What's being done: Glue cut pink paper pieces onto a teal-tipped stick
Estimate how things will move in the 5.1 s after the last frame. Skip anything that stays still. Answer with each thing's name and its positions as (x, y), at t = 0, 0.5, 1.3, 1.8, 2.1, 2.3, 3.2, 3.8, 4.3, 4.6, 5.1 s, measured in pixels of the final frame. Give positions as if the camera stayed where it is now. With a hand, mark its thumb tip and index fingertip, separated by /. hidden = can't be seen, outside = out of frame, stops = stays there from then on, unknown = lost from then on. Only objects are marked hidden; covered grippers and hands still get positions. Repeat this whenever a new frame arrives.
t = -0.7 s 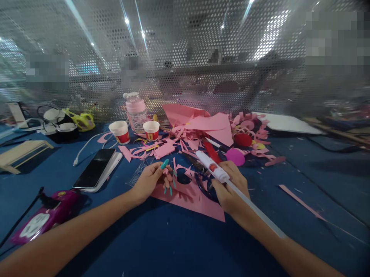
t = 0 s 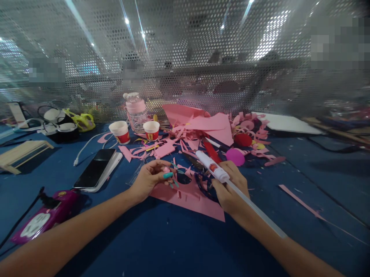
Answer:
left hand: (171, 173)/(170, 166) (173, 180)/(169, 173) (171, 173)/(172, 165) (168, 170)/(170, 161) (170, 175)/(168, 167) (171, 178)/(168, 170) (170, 170)/(170, 166) (169, 168)/(171, 165) (168, 167)/(171, 162) (165, 161)/(166, 160) (161, 159)/(169, 156)

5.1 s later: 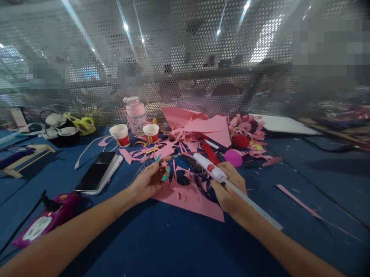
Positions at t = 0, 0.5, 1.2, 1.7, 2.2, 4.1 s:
white hot glue gun: (210, 168) (216, 166) (220, 168) (213, 178) (211, 178) (207, 184)
small pink paper cutout: (163, 167) (164, 167) (165, 171) (166, 173) (172, 184) (175, 188)
left hand: (161, 160)/(168, 158) (168, 169)/(168, 164) (169, 174)/(169, 165) (170, 177)/(169, 170) (176, 190)/(177, 183) (180, 193)/(180, 194)
right hand: (215, 177)/(212, 179) (217, 174)/(215, 178) (214, 176)/(212, 180) (207, 185)/(203, 185) (196, 186)/(192, 184) (187, 193)/(194, 185)

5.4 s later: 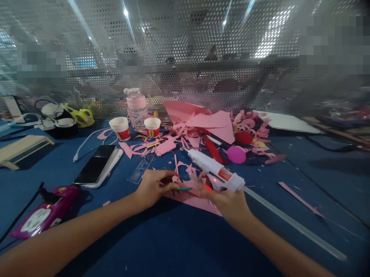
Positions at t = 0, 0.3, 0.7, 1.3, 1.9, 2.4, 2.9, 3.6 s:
white hot glue gun: (217, 171) (220, 171) (213, 178) (219, 174) (225, 172) (223, 174) (217, 178) (210, 180)
small pink paper cutout: (176, 179) (174, 177) (171, 175) (166, 165) (166, 162) (169, 166) stops
left hand: (181, 186)/(179, 180) (178, 182)/(173, 176) (172, 174)/(170, 172) (167, 166)/(172, 158) (169, 164)/(168, 159) (169, 169)/(170, 161) (170, 169)/(168, 156) (171, 171)/(168, 158)
right hand: (199, 184)/(197, 177) (205, 175)/(204, 173) (201, 185)/(202, 187) (206, 178)/(206, 183) (209, 174)/(199, 173) (206, 176)/(200, 176) (202, 183)/(204, 187) (200, 186)/(201, 191)

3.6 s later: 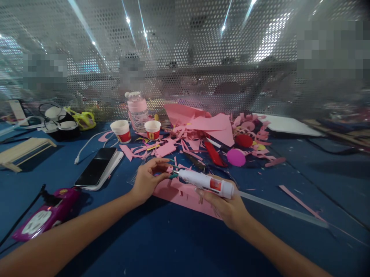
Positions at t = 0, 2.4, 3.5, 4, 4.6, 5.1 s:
white hot glue gun: (208, 183) (253, 175) (254, 179) stops
small pink paper cutout: (170, 170) (165, 164) (162, 159) (167, 166) (171, 173) (170, 173)
thin pink paper stick: (176, 164) (176, 164) (174, 159) (190, 169) (190, 192) (190, 193)
left hand: (171, 174)/(168, 161) (166, 166)/(164, 157) (162, 161)/(160, 155) (168, 169)/(167, 160) (173, 178)/(170, 167) (173, 178)/(170, 168)
right hand: (199, 189)/(201, 194) (253, 184)/(261, 179) (171, 150)/(172, 145) (191, 146)/(193, 150) (186, 182)/(185, 184) (183, 187)/(185, 189)

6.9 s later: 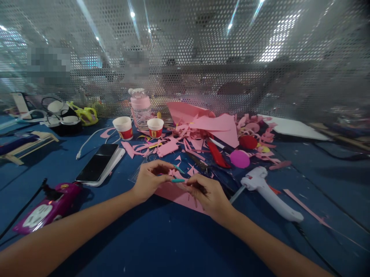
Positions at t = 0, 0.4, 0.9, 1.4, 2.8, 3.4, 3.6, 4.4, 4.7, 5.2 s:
thin pink paper stick: (193, 193) (193, 194) (193, 194) (193, 194) (193, 193) (199, 196) (199, 196) (199, 199) stops
left hand: (175, 177)/(173, 168) (175, 177)/(173, 168) (176, 177)/(173, 168) (175, 177)/(173, 167) (176, 177)/(173, 167) (173, 171)/(167, 150) (173, 172)/(171, 156) (172, 174)/(179, 166) stops
right hand: (184, 185)/(186, 188) (186, 187)/(183, 172) (185, 187)/(179, 174) (185, 186)/(178, 173) (186, 187)/(183, 170) (190, 174)/(192, 160) (188, 175)/(188, 163) (185, 176)/(188, 177) (184, 175)/(186, 182) (178, 186)/(181, 189)

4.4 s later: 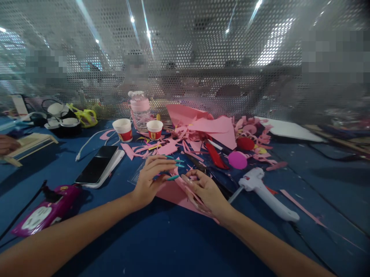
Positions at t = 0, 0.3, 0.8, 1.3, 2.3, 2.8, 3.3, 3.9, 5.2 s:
small pink paper cutout: (174, 172) (175, 173) (175, 175) (176, 178) (176, 178) (176, 178) (175, 176) (177, 171) (187, 164)
thin pink paper stick: (198, 199) (199, 201) (197, 202) (196, 203) (197, 202) (197, 203) (196, 202) (194, 195) (197, 186)
left hand: (171, 175)/(178, 167) (173, 179)/(177, 166) (176, 184)/(178, 166) (176, 182)/(180, 173) (174, 178)/(179, 174) (174, 177)/(180, 173) (174, 179)/(177, 167) (164, 168)/(167, 159) (138, 144)/(139, 154)
right hand: (184, 177)/(187, 178) (183, 176)/(185, 183) (178, 187)/(180, 190) (178, 187)/(183, 188) (179, 186)/(183, 189) (179, 186)/(184, 189) (180, 186)/(185, 188) (183, 179)/(185, 183) (190, 176)/(192, 169)

